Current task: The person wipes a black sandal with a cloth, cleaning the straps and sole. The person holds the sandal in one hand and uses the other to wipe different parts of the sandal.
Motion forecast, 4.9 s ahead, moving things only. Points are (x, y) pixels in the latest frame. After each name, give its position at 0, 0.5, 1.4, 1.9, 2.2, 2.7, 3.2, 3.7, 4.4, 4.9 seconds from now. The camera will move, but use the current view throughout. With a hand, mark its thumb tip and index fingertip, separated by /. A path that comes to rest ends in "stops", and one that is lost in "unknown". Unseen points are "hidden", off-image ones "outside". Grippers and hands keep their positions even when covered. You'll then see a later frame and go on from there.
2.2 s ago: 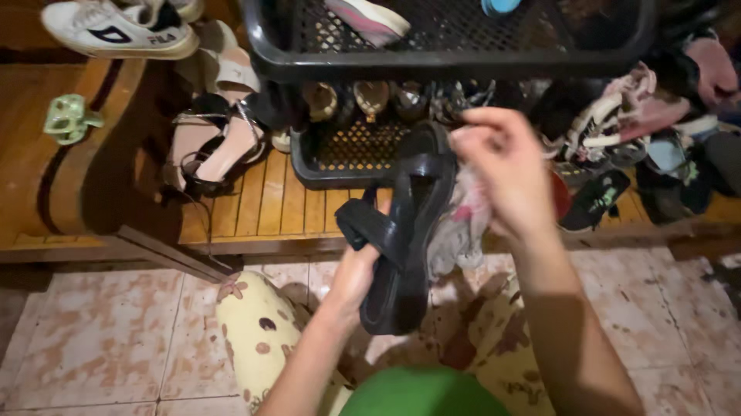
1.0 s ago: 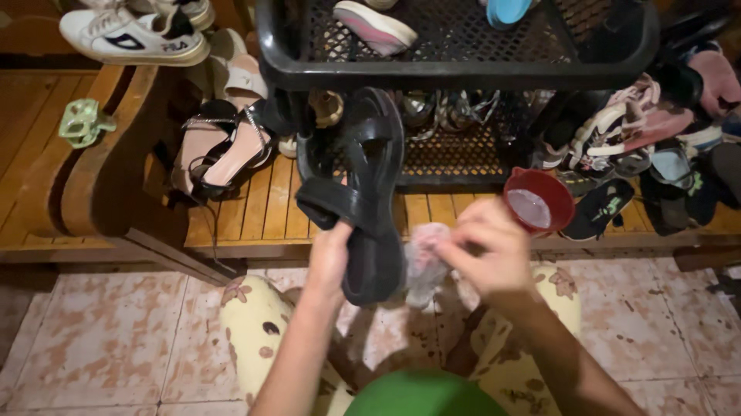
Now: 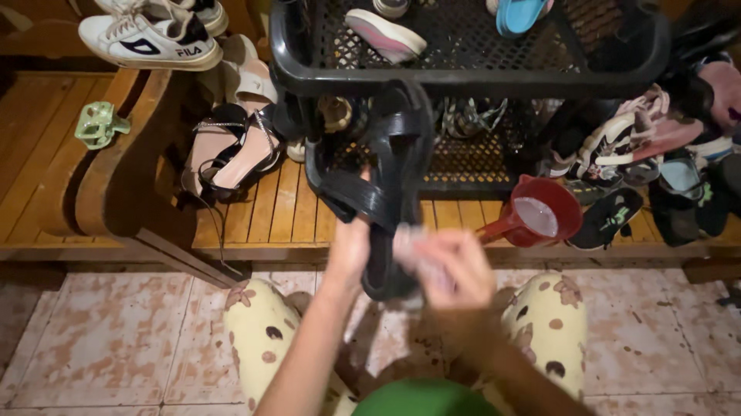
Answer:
black sandal: (391, 191) (396, 195) (378, 165) (370, 181) (393, 205) (418, 226) (438, 252) (431, 266) (422, 288) (423, 281)
white and pink cloth: (419, 260) (426, 226) (391, 311) (389, 291) (416, 224) (443, 170) (489, 177) (491, 192) (441, 246) (460, 208)
left hand: (372, 192)/(374, 169) (379, 199)/(382, 177) (363, 172)/(381, 173) (358, 197)/(360, 178) (386, 211)/(386, 190) (407, 235)/(387, 198) (418, 308)/(406, 214) (394, 244)/(423, 250) (406, 244)/(426, 245) (405, 249)/(417, 255)
right hand: (406, 262)/(407, 249) (426, 221)/(427, 207) (395, 293)/(393, 282) (405, 255)/(401, 208) (428, 211)/(410, 164) (457, 137)/(442, 112) (494, 166)/(491, 150) (469, 179)/(500, 159) (443, 243)/(437, 237) (446, 210)/(453, 202)

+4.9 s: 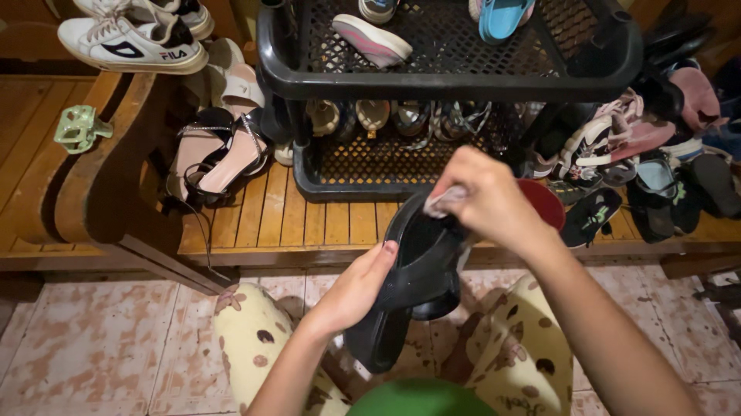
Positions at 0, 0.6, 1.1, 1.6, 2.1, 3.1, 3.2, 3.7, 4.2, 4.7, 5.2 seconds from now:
black sandal: (410, 277) (426, 270) (419, 275) (418, 274) (412, 274) (420, 265) (423, 262) (428, 246) (418, 241) (409, 237) (403, 222)
white and pink cloth: (445, 203) (508, 203) (430, 206) (437, 204) (465, 214) (484, 180) (481, 178) (474, 170) (466, 174) (475, 223) (432, 200)
left hand: (391, 246)/(404, 252) (380, 234)/(427, 246) (390, 242)/(411, 235) (389, 244)/(415, 245) (370, 255)/(411, 264) (379, 254)/(407, 236) (388, 249)/(410, 245) (398, 257)/(404, 221) (382, 243)/(397, 223) (364, 215)/(420, 230) (360, 208)/(406, 205)
right hand: (431, 206)/(438, 198) (522, 169)/(519, 159) (437, 202)/(436, 196) (425, 196)/(436, 189) (453, 182)/(453, 178) (463, 172)/(473, 164) (460, 170)/(471, 163) (458, 160)/(468, 161) (447, 164)/(457, 161) (488, 178)/(493, 169) (442, 207)/(433, 196)

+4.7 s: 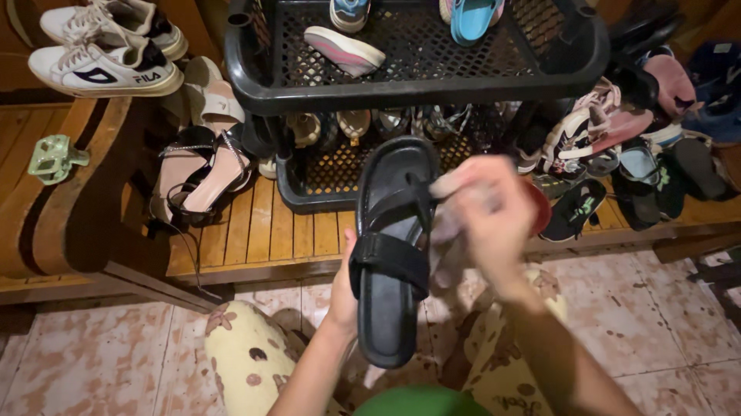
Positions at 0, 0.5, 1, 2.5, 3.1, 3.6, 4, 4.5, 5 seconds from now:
black sandal: (391, 248) (385, 233) (340, 225) (365, 230) (352, 216) (346, 205) (341, 214) (344, 210) (352, 214)
white and pink cloth: (452, 231) (412, 210) (430, 239) (365, 200) (389, 337) (365, 287) (391, 295) (395, 270) (396, 291)
left hand: (346, 231)/(402, 241) (341, 224)/(388, 216) (301, 221)/(344, 206) (331, 230)/(365, 212) (316, 225)/(356, 210) (309, 206)/(353, 188) (301, 208)/(344, 193) (302, 218)/(352, 203) (308, 219)/(351, 202)
right hand: (460, 186)/(463, 177) (423, 217)/(413, 206) (443, 198)/(455, 190) (336, 271)/(358, 216) (340, 301)/(357, 237) (400, 300)/(368, 252) (405, 309)/(387, 286) (388, 269)/(396, 249) (389, 267)/(410, 255)

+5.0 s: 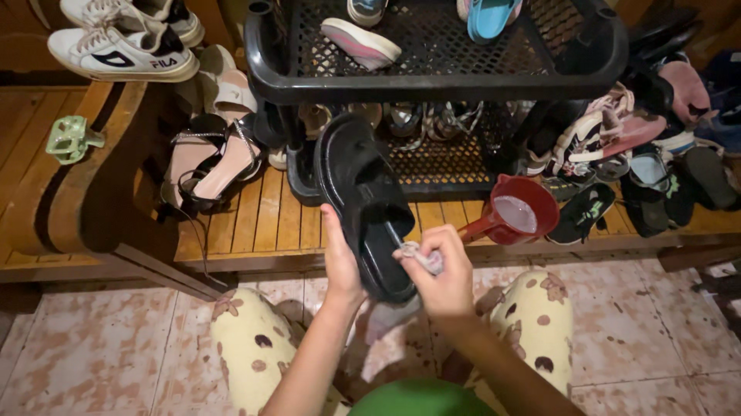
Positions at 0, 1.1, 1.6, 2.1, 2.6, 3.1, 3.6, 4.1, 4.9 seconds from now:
black sandal: (366, 206) (352, 190) (331, 174) (362, 206) (388, 225) (406, 240) (401, 247) (392, 248) (400, 259)
white and pink cloth: (408, 283) (386, 288) (373, 266) (426, 284) (437, 248) (461, 234) (464, 244) (466, 254) (442, 165)
left hand: (323, 209)/(365, 194) (305, 198)/(353, 179) (304, 204)/(325, 179) (314, 203)/(371, 202) (341, 216)/(388, 218) (357, 237)/(392, 230) (357, 237)/(398, 240) (343, 234)/(386, 225) (354, 239)/(402, 247)
right hand: (402, 260)/(423, 249) (403, 264)/(398, 251) (385, 266)/(382, 255) (447, 250)/(443, 235) (438, 224)/(435, 210) (432, 236)/(437, 221) (423, 250)/(422, 247) (481, 207)/(484, 183) (438, 167)/(447, 154)

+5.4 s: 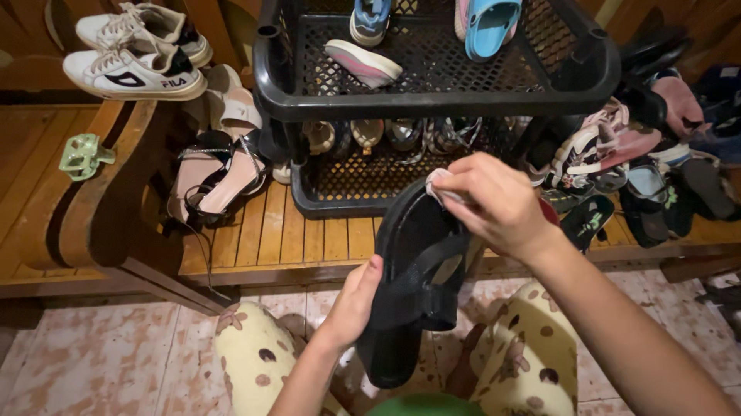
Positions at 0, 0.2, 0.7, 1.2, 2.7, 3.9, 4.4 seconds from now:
black sandal: (415, 280) (402, 275) (408, 272) (416, 276) (425, 284) (353, 267) (365, 276)
white and pink cloth: (440, 185) (471, 236) (464, 195) (454, 198) (462, 191) (453, 196) (397, 208)
left hand: (371, 259)/(406, 263) (354, 257)/(396, 261) (363, 262)/(397, 260) (379, 260)/(393, 277) (388, 274)/(407, 251) (328, 259)/(334, 268) (356, 272)/(336, 238)
right hand: (446, 195)/(447, 179) (473, 175)/(477, 155) (454, 191)/(465, 184) (437, 202)/(441, 190) (463, 190)/(461, 179) (442, 189)/(424, 171) (381, 228)/(378, 207)

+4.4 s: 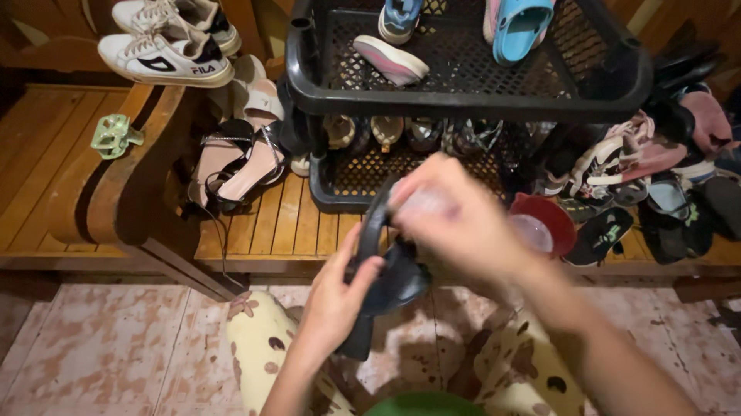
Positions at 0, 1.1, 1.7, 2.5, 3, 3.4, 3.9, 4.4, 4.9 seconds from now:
black sandal: (382, 272) (425, 265) (429, 273) (393, 246) (395, 231) (394, 231) (393, 206) (400, 216) (364, 207)
white and pink cloth: (423, 206) (423, 203) (484, 241) (436, 249) (432, 233) (437, 241) (423, 266) (440, 247) (424, 251)
left hand: (374, 267)/(355, 232) (423, 299)/(405, 238) (423, 303)/(406, 244) (384, 240)/(422, 257) (385, 230)/(419, 237) (387, 227)/(416, 240) (377, 193)/(418, 191) (368, 196)/(402, 189) (336, 197)/(367, 182)
right hand: (405, 225)/(404, 203) (454, 160)/(414, 186) (442, 163)/(419, 181) (437, 250)/(445, 217) (435, 231)/(432, 215) (429, 234)/(431, 220) (423, 271)/(422, 259) (450, 237)/(456, 230) (404, 261)/(417, 244)

